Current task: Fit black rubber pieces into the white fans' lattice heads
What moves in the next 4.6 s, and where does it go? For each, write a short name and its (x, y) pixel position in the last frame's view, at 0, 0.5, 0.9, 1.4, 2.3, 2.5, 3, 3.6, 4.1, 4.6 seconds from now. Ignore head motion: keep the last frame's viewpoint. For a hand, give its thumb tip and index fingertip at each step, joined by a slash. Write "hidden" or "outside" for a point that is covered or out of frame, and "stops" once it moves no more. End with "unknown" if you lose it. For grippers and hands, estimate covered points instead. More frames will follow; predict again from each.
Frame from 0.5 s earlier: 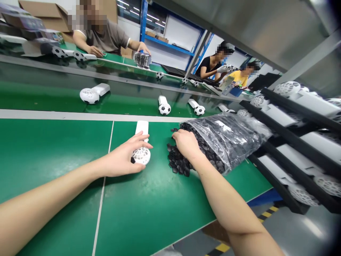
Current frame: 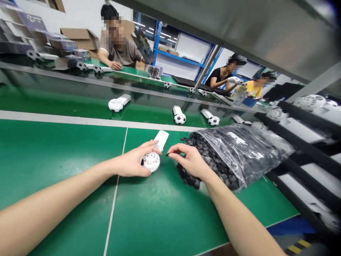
white handheld fan with lattice head: (156, 151) (156, 151) (160, 151) (161, 151) (163, 153) (162, 154) (145, 113) (148, 107) stops
white handheld fan with lattice head: (119, 103) (119, 103) (119, 103) (119, 103) (119, 103) (119, 103) (119, 103) (169, 102) (180, 128) (164, 166)
small black rubber piece: (167, 154) (153, 168) (152, 167) hidden hidden hidden hidden hidden hidden hidden
left hand: (148, 172)/(162, 156) (155, 176)/(162, 156) (155, 172)/(163, 157) (157, 171)/(161, 157) (156, 169)/(158, 155) (155, 165)/(158, 155) (135, 127)/(135, 118) (162, 118)/(164, 107) (152, 148)/(155, 140) (156, 185)/(159, 164)
right hand: (171, 154)/(169, 155) (156, 169)/(158, 170) (155, 166)/(162, 162) (184, 151)/(183, 149) (159, 164)/(158, 165) (156, 163)/(158, 164) (181, 153)/(183, 148) (186, 155)/(182, 158) (181, 153)/(176, 153) (179, 149)/(176, 150)

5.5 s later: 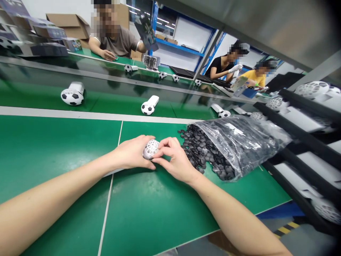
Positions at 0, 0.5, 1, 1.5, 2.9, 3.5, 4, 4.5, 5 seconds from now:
white handheld fan with lattice head: (136, 156) (136, 153) (139, 153) (139, 142) (142, 140) (152, 142) (154, 144) (155, 143) (156, 142)
small black rubber piece: (152, 159) (152, 157) (153, 157) (144, 152) (145, 150) hidden hidden hidden hidden
small black rubber piece: hidden hidden hidden hidden (154, 154) (146, 158) (140, 155) hidden hidden
small black rubber piece: hidden hidden hidden hidden hidden hidden (173, 141) (154, 161) (154, 158)
left hand: (155, 167)/(156, 139) (157, 164)/(155, 143) (157, 162)/(156, 143) (139, 146)/(158, 139) (158, 159)/(156, 142) (152, 165)/(161, 146) (145, 163)/(160, 149) (157, 167)/(161, 149) (155, 162)/(161, 149)
right hand: (154, 159)/(154, 159) (154, 160)/(157, 142) (155, 157)/(157, 143) (174, 152)/(173, 151) (157, 154)/(156, 139) (178, 147)/(178, 146) (175, 142)/(172, 143) (156, 161)/(156, 162) (158, 152)/(161, 142)

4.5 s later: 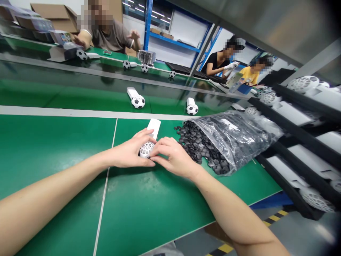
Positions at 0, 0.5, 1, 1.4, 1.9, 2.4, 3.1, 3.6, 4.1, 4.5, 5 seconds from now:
white handheld fan with lattice head: (150, 140) (152, 139) (154, 143) (150, 141) (152, 144) (153, 144) (142, 135) (102, 80) (134, 87) stops
small black rubber piece: hidden hidden hidden hidden (154, 149) (148, 153) hidden hidden hidden hidden hidden
left hand: (153, 164)/(157, 146) (150, 159)/(156, 146) (148, 162)/(154, 143) (135, 155)/(145, 138) (137, 158)/(153, 142) (151, 158)/(152, 144) (142, 145)/(147, 129) (122, 110)/(114, 97) (121, 109)/(113, 102) (117, 111)/(112, 103) (118, 115)/(117, 110)
right hand: (152, 158)/(152, 159) (154, 149)/(157, 139) (180, 141)/(181, 141) (182, 139)/(181, 139) (156, 150)/(152, 148) (150, 153)/(149, 151) (158, 139)/(160, 133) (165, 138)/(167, 129) (165, 139)/(166, 131) (168, 137)/(164, 135) (165, 137)/(162, 136)

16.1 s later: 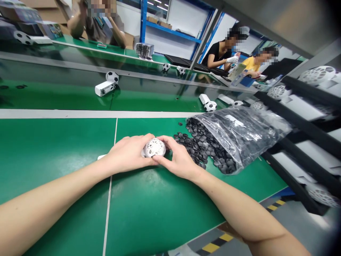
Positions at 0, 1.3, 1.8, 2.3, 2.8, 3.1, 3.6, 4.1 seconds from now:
white handheld fan with lattice head: (137, 151) (133, 139) (132, 138) (141, 137) (149, 138) (149, 138) stops
small black rubber piece: (154, 156) (140, 149) (140, 148) hidden hidden hidden hidden hidden
small black rubber piece: hidden (151, 153) (150, 150) (146, 152) (141, 151) (140, 151) hidden hidden
small black rubber piece: hidden hidden hidden hidden hidden (160, 143) (154, 156) (152, 156)
left hand: (159, 161)/(156, 144) (155, 161)/(152, 133) (156, 155)/(153, 138) (154, 158)/(154, 137) (145, 158)/(161, 144) (142, 159)/(161, 143) (159, 163)/(164, 140) (155, 161)/(164, 139)
right hand: (155, 158)/(156, 140) (154, 154)/(155, 153) (151, 151)/(156, 141) (169, 145)/(168, 143) (171, 141)/(164, 140) (164, 145)/(160, 144) (157, 155)/(153, 157) (153, 158)/(158, 154)

